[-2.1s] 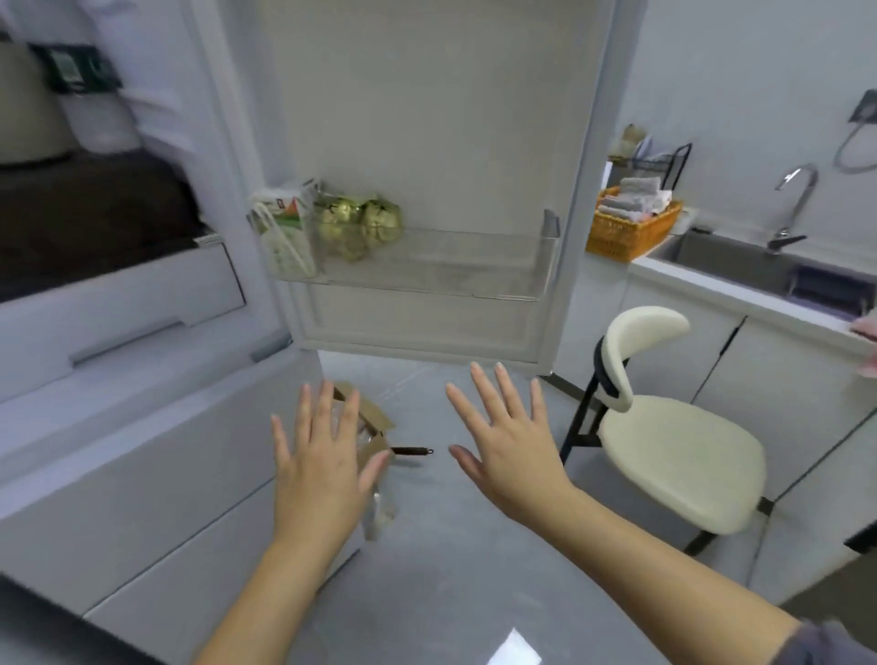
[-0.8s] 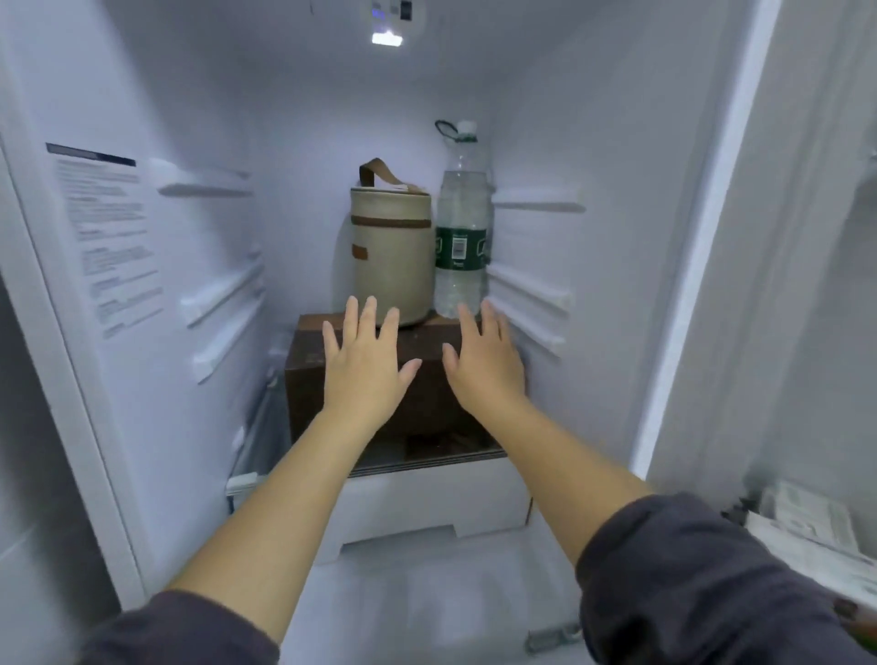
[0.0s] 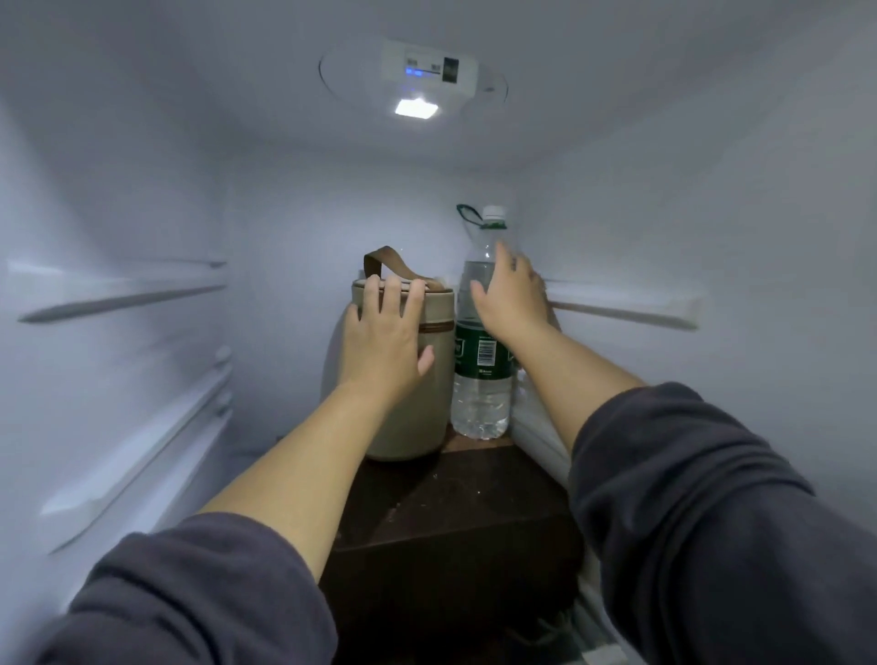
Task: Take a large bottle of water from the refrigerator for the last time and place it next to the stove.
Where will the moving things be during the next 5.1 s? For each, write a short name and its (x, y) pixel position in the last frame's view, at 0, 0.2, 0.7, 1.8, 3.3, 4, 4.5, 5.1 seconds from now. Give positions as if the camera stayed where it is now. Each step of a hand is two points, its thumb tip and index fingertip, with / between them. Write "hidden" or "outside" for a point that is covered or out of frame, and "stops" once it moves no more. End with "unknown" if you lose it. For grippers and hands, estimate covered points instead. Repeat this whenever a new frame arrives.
large clear water bottle with green label and green carry loop: (485, 332) (485, 332) (487, 332) (539, 362) (707, 457) hidden hidden hidden
left hand: (431, 342)/(411, 279) (431, 344)/(410, 280) (432, 350)/(412, 286) (436, 342)/(408, 268) (639, 635)/(652, 538) unknown
right hand: (477, 279)/(503, 237) (476, 256)/(514, 223) (471, 252)/(506, 238) (558, 217)/(561, 227) outside unknown

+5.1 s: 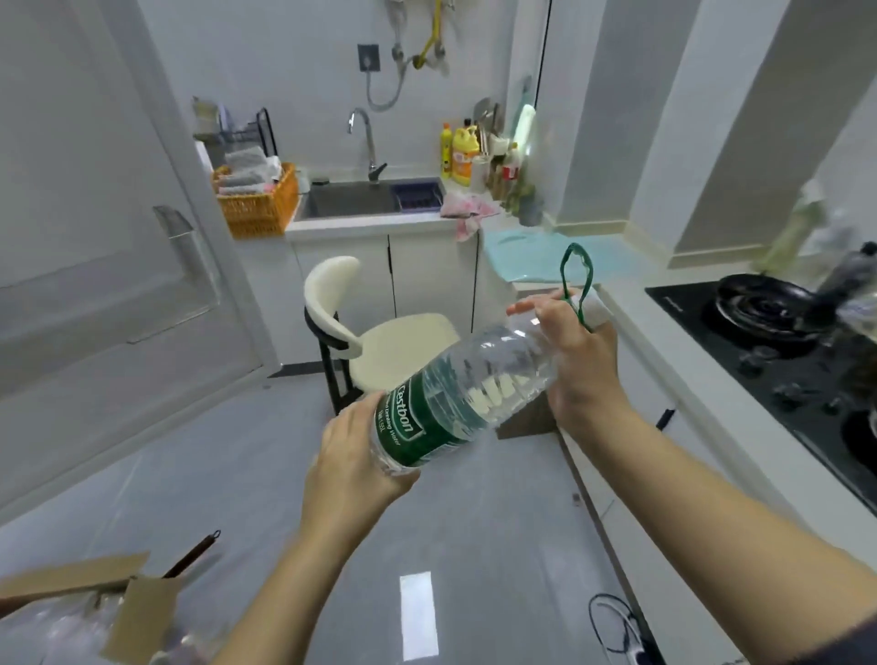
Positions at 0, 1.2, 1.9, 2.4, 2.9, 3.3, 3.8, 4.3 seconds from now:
large clear water bottle with green label and green carry loop: (477, 384) outside outside outside outside outside outside outside
left hand: (417, 467)/(386, 390) (854, 459)/(851, 392) outside outside outside outside outside outside
right hand: (528, 309)/(519, 311) outside outside outside outside outside outside outside

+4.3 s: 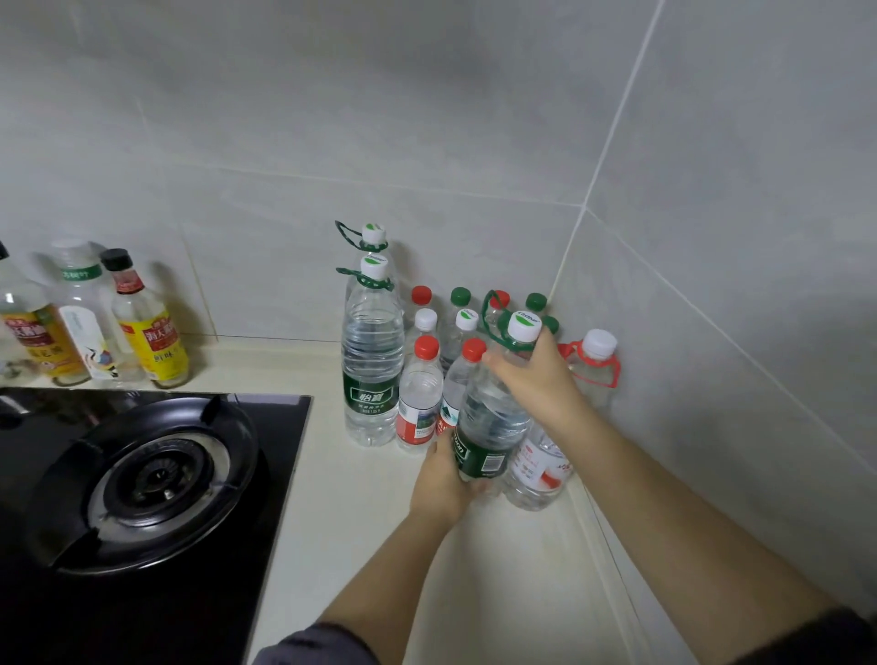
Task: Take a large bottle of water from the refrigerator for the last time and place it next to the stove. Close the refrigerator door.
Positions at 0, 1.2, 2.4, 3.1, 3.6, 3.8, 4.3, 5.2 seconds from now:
left hand: (503, 485)/(468, 432) (483, 480)/(460, 424) (476, 489)/(455, 435) (441, 484)/(404, 440) (419, 429)/(350, 396) (416, 429)/(350, 397) (381, 496)/(314, 438) unknown
right hand: (481, 348)/(507, 324) (555, 505)/(567, 491) (534, 480)/(565, 469) (515, 494)/(540, 503) (466, 474)/(502, 473) (466, 475)/(503, 473) (440, 512)/(474, 491) unknown

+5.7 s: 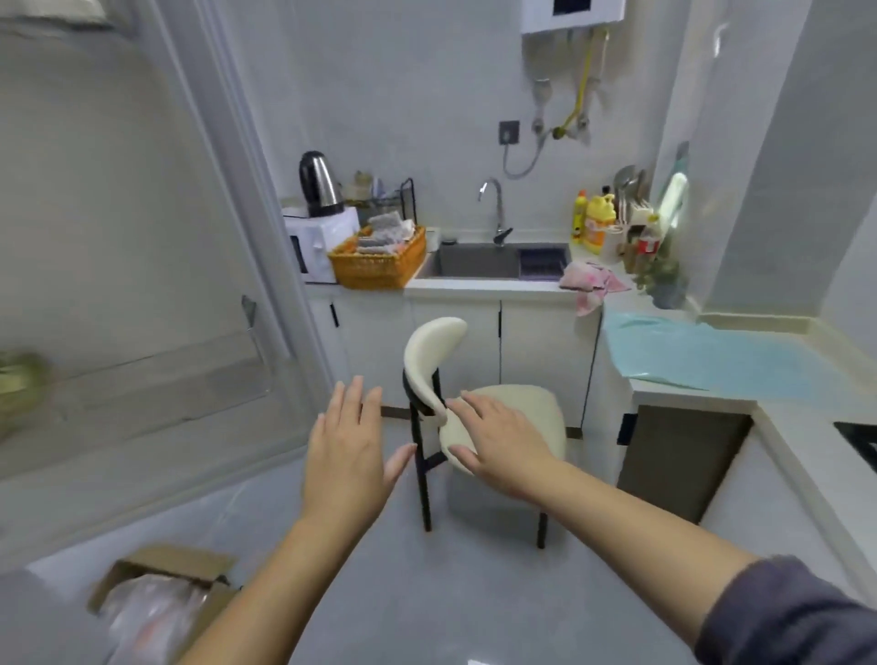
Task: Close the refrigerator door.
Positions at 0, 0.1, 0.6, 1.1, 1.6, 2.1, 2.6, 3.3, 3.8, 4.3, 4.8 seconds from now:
white upper refrigerator door with shelves: (110, 219) (110, 219) (110, 219) (56, 154) outside hidden hidden hidden hidden hidden hidden
left hand: (409, 451)/(370, 396) (365, 446)/(326, 394) (268, 356)/(245, 327) (233, 373)/(226, 387) (116, 454)/(107, 474) outside unknown
right hand: (449, 441)/(448, 393) (405, 429)/(403, 385) (312, 345)/(314, 297) (299, 373)/(309, 340) (253, 444)/(245, 418) outside outside unknown

